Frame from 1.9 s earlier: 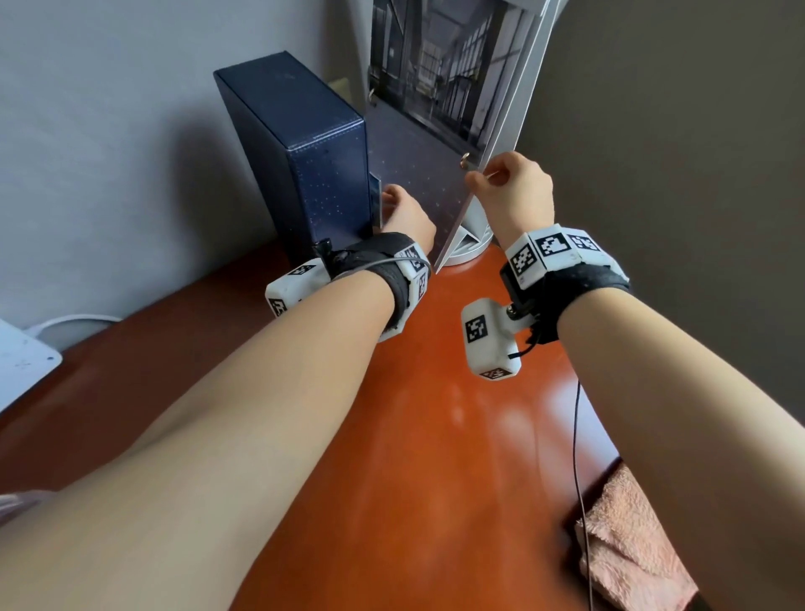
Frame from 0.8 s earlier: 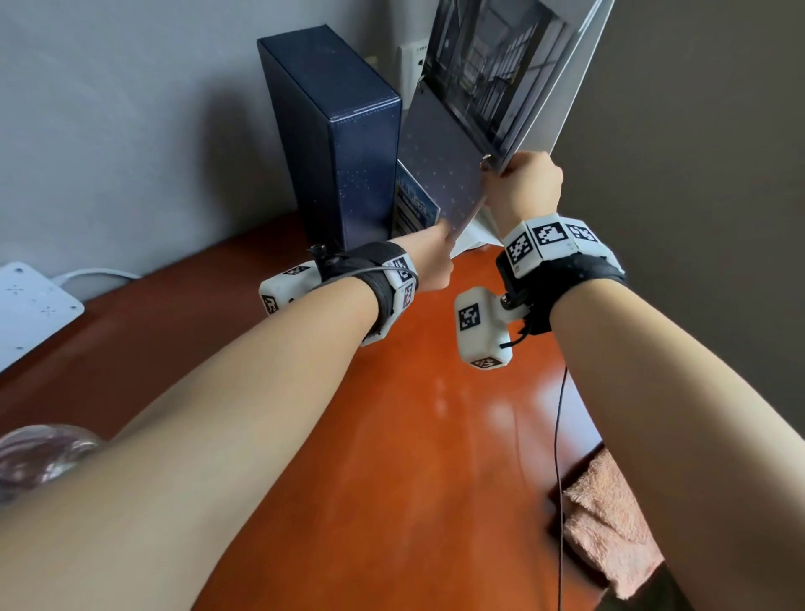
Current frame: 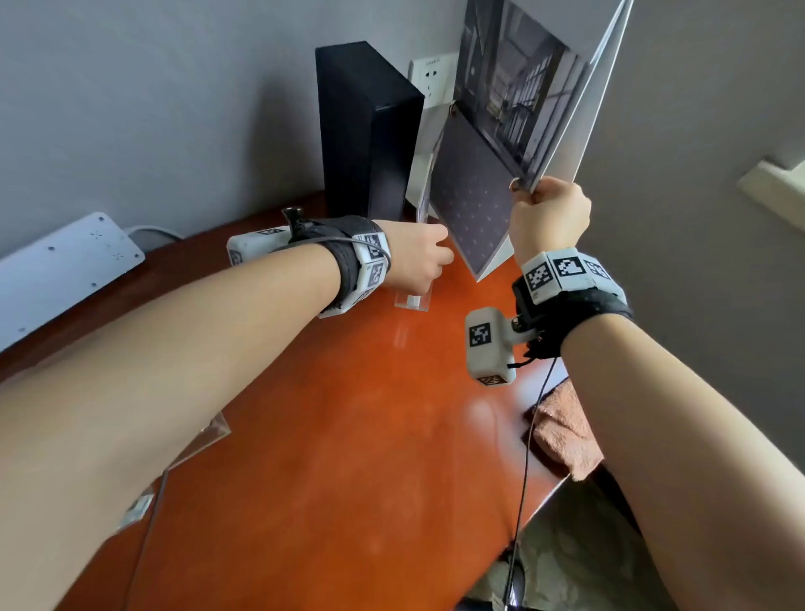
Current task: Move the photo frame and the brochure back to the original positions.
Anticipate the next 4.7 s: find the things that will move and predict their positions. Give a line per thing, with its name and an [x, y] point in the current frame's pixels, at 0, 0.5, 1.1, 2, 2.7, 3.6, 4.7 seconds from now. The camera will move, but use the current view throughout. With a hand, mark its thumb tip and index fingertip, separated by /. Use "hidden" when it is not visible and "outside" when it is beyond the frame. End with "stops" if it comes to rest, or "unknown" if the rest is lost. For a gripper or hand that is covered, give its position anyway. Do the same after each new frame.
large gray photo frame stand: [506, 126] [540, 130] [382, 170] [133, 213] outside outside outside
blue brochure in acrylic stand: [421, 233] [348, 249] [21, 368] outside hidden outside outside
left hand: [384, 245]/[377, 263] [314, 264]/[299, 293] [33, 333]/[10, 388] outside unknown
right hand: [522, 182]/[515, 200] [540, 207]/[525, 247] [396, 252]/[391, 280] [203, 317]/[227, 329] outside/[15, 337] outside [53, 347]/[1, 419]

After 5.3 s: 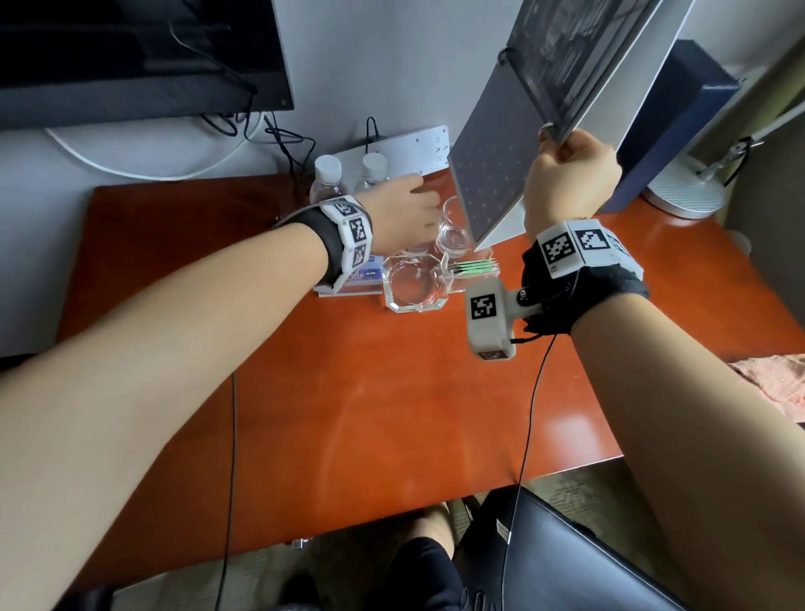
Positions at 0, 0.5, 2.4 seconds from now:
large gray photo frame stand: [541, 94] outside [101, 175]
left hand: [388, 228]/[387, 234] [288, 31]/[290, 10] outside
right hand: [556, 135]/[537, 150] [451, 29]/[456, 70] [206, 216]/[199, 214]

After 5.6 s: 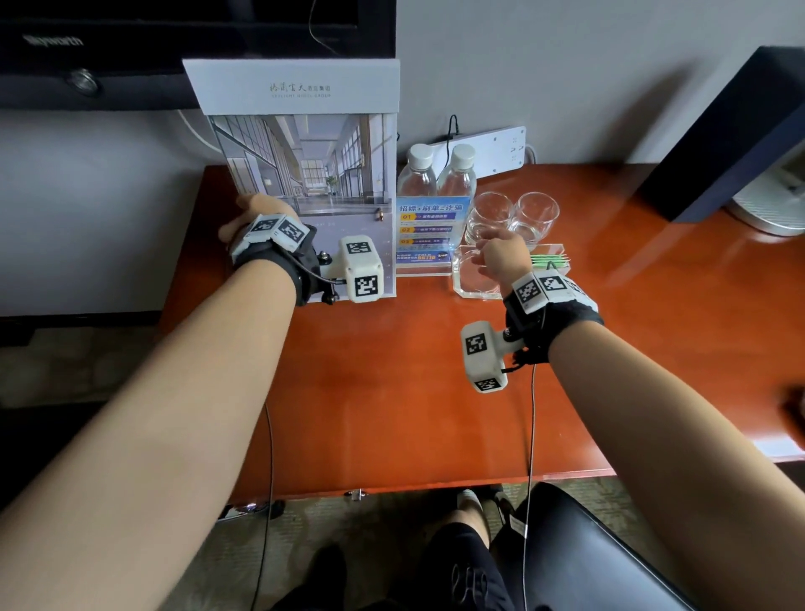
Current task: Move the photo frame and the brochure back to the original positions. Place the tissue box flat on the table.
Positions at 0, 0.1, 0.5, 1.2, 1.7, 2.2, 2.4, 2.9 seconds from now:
large gray photo frame stand: hidden [310, 179] [289, 166] [289, 166] [289, 166] hidden hidden hidden
right hand: [488, 254]/[471, 241] [497, 252]/[484, 238] [547, 245]/[538, 235] [665, 227]/[661, 210] [763, 184]/[759, 166] outside outside outside

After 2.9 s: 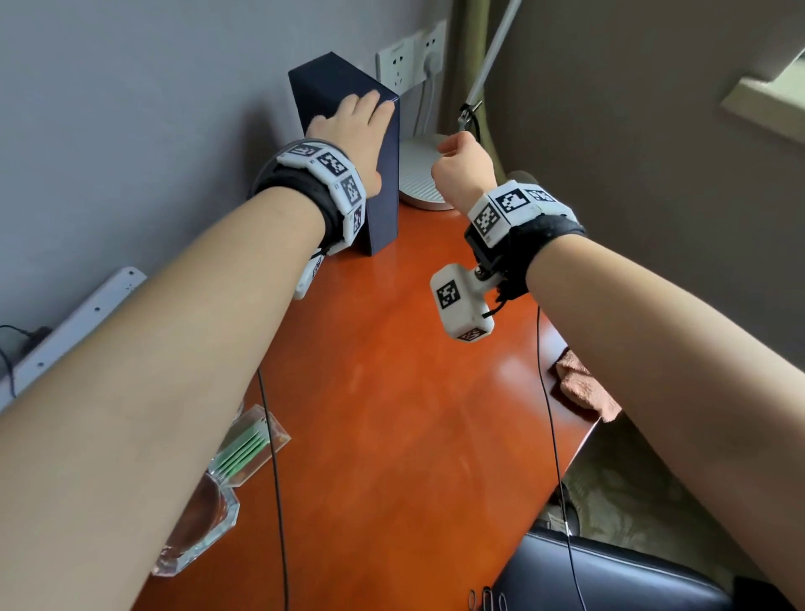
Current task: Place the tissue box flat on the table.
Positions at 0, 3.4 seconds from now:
dark blue tissue box: [355, 154] [327, 234]
left hand: [363, 172]/[381, 96] [247, 234]/[254, 254]
right hand: [446, 163]/[439, 146] [389, 208]/[395, 206]

